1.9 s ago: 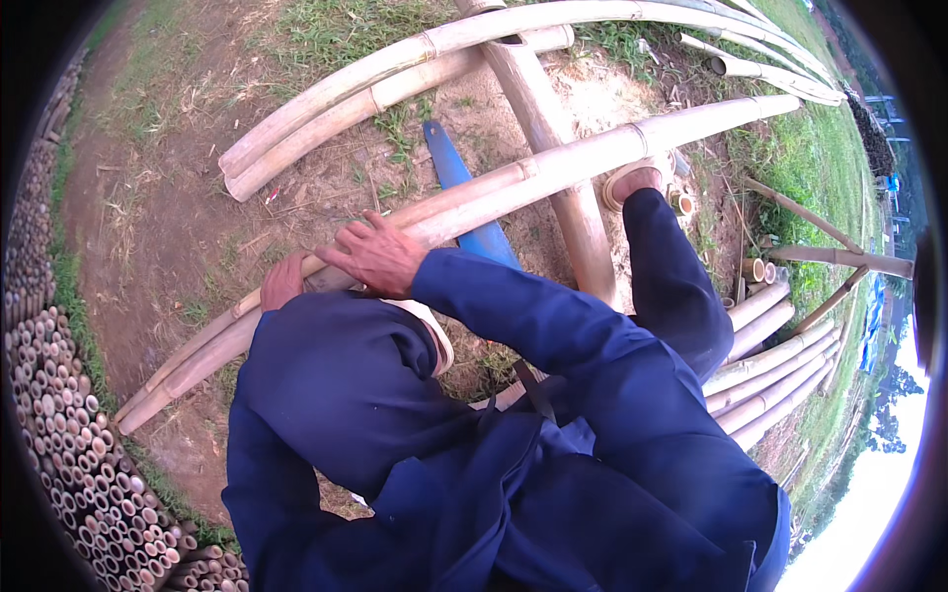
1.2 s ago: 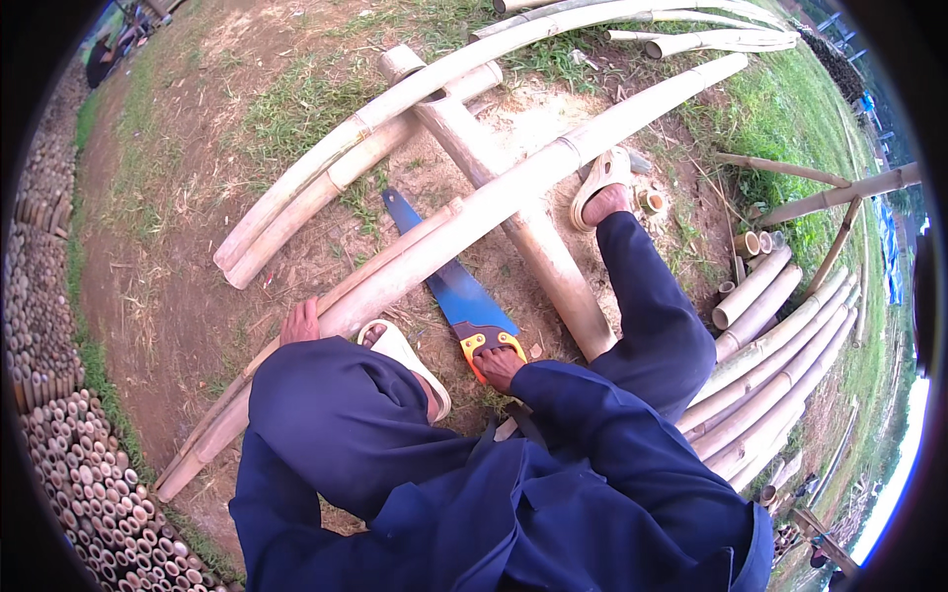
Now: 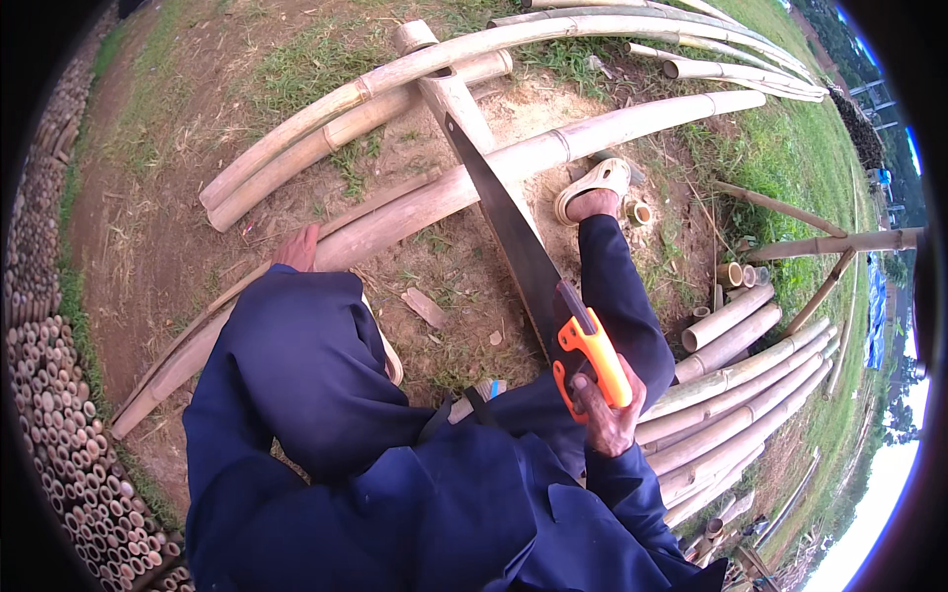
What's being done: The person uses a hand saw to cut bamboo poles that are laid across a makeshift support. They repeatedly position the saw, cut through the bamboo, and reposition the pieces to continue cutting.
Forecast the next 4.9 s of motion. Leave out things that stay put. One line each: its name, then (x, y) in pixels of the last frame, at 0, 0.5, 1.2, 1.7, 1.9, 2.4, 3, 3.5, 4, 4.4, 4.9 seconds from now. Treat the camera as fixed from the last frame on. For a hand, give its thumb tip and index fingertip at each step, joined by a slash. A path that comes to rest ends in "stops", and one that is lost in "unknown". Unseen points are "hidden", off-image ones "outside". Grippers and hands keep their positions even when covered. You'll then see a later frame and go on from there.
hand saw with orange handle: (536, 274) (514, 279) (481, 224) (481, 209) (463, 207) (468, 204) (513, 284) (500, 260) (472, 205) (485, 223) (478, 220)
long thick bamboo pole: (452, 192) (451, 196) (453, 197) (458, 206) (437, 205) (447, 202) (456, 202) (455, 203) (454, 199) (461, 201) (453, 200)
thin split bamboo strip: (304, 244) (306, 250) (302, 257) (290, 261) (278, 259) stops
left hand: (329, 280)/(318, 229) (362, 273)/(347, 224) (364, 279)/(352, 231) (374, 262)/(347, 227) (314, 209)/(303, 172) (429, 236)/(397, 182) (427, 245)/(408, 208) (428, 249)/(407, 211) (423, 245)/(405, 207) (430, 245)/(411, 211) (422, 244)/(403, 209)
right hand: (575, 377)/(583, 369) (551, 389)/(561, 371) (502, 315)/(509, 309) (505, 292)/(512, 290) (495, 294)/(502, 292) (490, 284)/(503, 290) (542, 382)/(540, 363) (536, 363)/(537, 357) (499, 287)/(503, 272) (515, 312)/(521, 311) (508, 309)/(516, 313)

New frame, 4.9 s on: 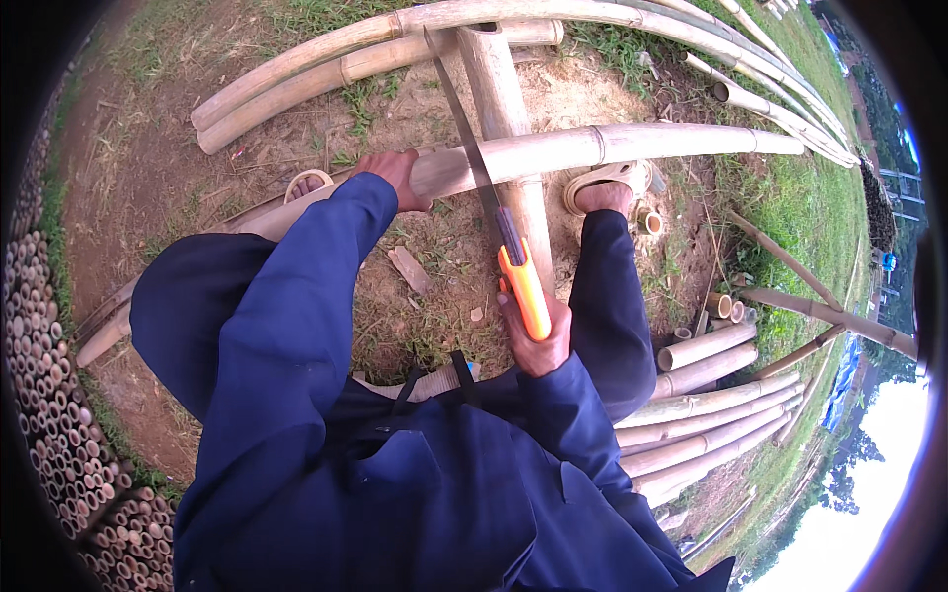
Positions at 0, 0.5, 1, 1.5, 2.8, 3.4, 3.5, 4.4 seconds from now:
hand saw with orange handle: (490, 197) (501, 248) (520, 293) (513, 266) (501, 225) (500, 245) (519, 300) (511, 268)
right hand: (501, 301)/(508, 306) (518, 359)/(520, 354) (537, 391)/(538, 378) (534, 376)/(533, 366) (514, 337)/(518, 338) (512, 356)/(516, 350) (535, 420)/(537, 405) (526, 383)/(529, 373)

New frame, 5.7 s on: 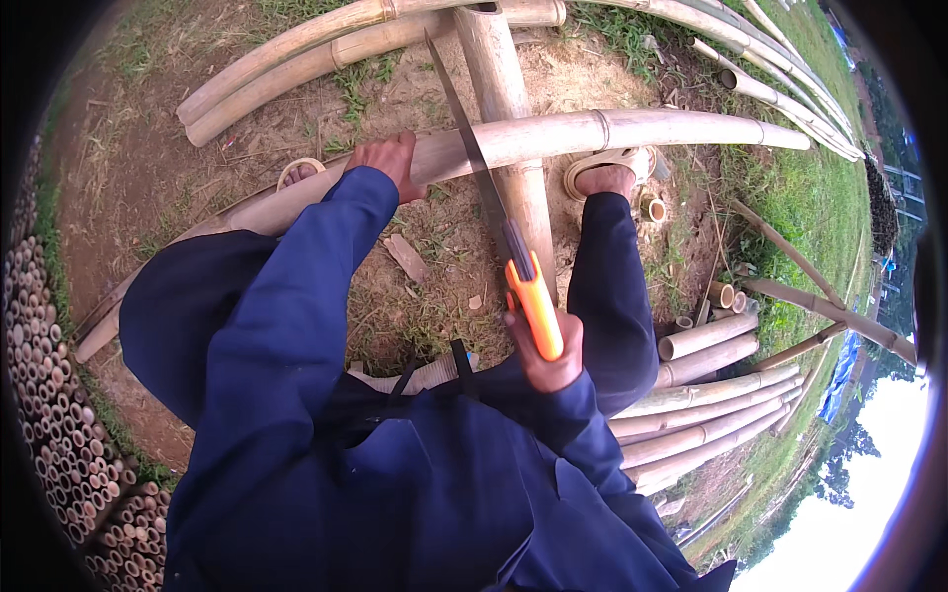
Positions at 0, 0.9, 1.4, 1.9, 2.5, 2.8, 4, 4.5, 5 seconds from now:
hand saw with orange handle: (496, 207) (494, 197) (485, 180) (501, 252) (504, 231) (526, 303) (519, 299) (509, 266) (490, 192)
right hand: (513, 336)/(519, 337) (503, 320)/(513, 330) (504, 307)/(513, 311) (519, 364)/(524, 360) (520, 345)/(527, 348) (536, 394)/(540, 384) (535, 399)/(536, 375) (526, 381)/(530, 376) (505, 317)/(514, 320)

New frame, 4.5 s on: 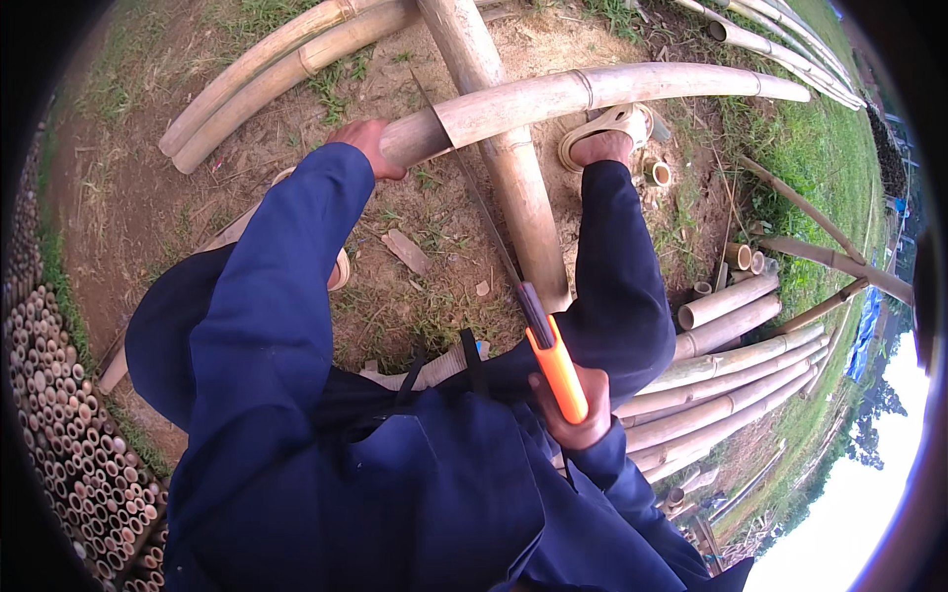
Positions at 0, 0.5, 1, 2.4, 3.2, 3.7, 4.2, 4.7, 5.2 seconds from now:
hand saw with orange handle: (505, 255) (475, 180) (473, 189) (499, 245) (499, 250) (475, 180) (463, 161) (488, 230) (511, 279)
right hand: (533, 373)/(537, 367) (506, 308)/(516, 310) (495, 296)/(505, 296) (529, 365)/(532, 352) (529, 366)/(531, 358) (504, 299)/(515, 306) (486, 267)/(503, 277) (515, 332)/(520, 325) (534, 379)/(533, 365)

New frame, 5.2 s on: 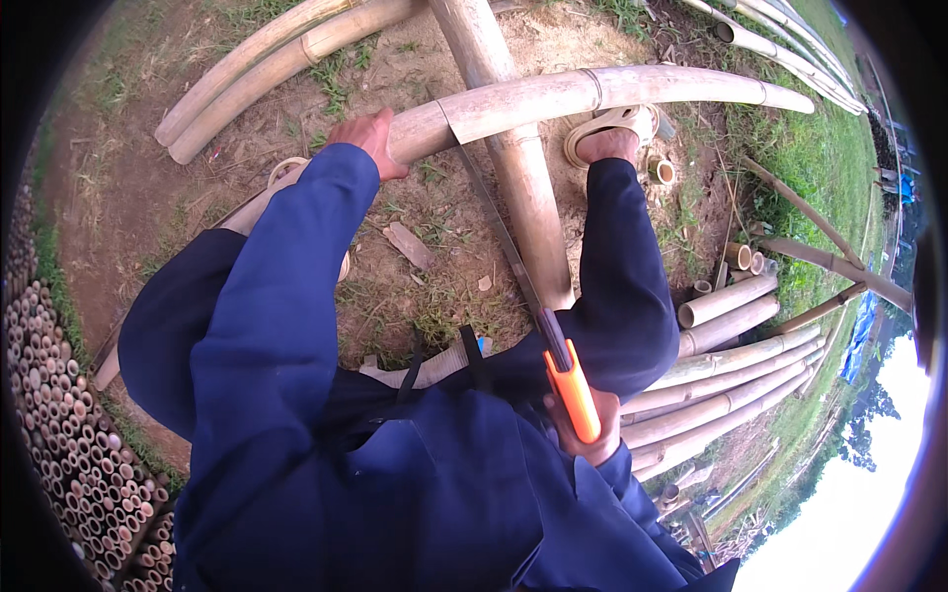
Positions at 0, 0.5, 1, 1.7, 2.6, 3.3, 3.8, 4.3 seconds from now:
hand saw with orange handle: (523, 278) (523, 284) (516, 264) (497, 217) (488, 203) (493, 205) (486, 175) (479, 153)
right hand: (542, 380)/(542, 366) (546, 384)/(545, 363) (538, 365)/(541, 355) (512, 312)/(520, 304) (508, 309)/(514, 303) (515, 322)/(523, 319) (505, 284)/(514, 280) (507, 262)/(517, 268)

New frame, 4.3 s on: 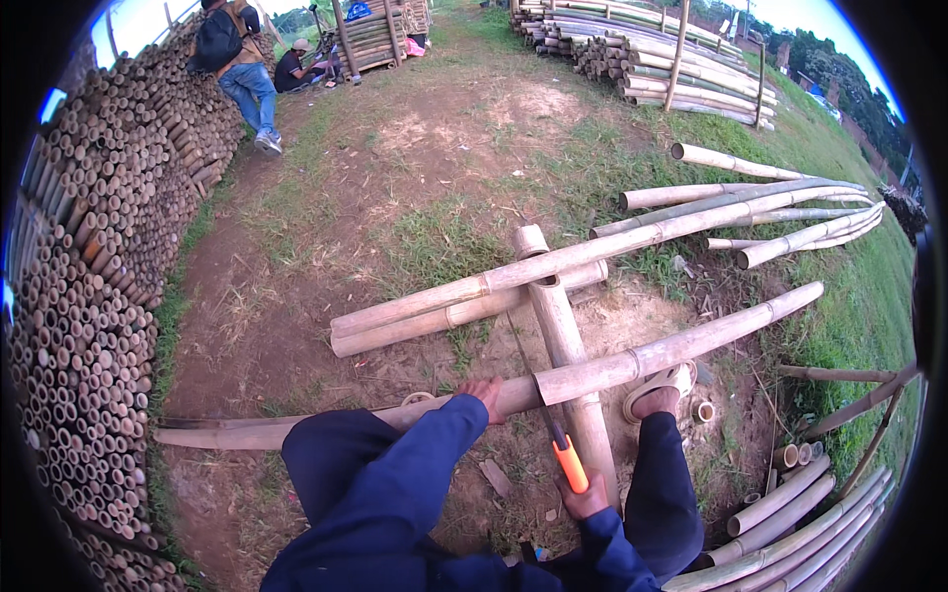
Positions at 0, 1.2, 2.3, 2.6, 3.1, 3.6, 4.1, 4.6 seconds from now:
left hand: (497, 419)/(490, 388) (497, 417)/(489, 387) (494, 418)/(488, 385) (494, 418)/(488, 385) (494, 419)/(487, 386) (496, 426)/(490, 377) (485, 412)/(487, 379) (480, 412)/(486, 382)
right hand: (561, 482)/(568, 488) (547, 456)/(555, 457) (536, 468)/(549, 467) (535, 470)/(548, 470) (533, 470)/(547, 468) (534, 467)/(546, 465) (530, 464)/(546, 464) (533, 472)/(545, 471)

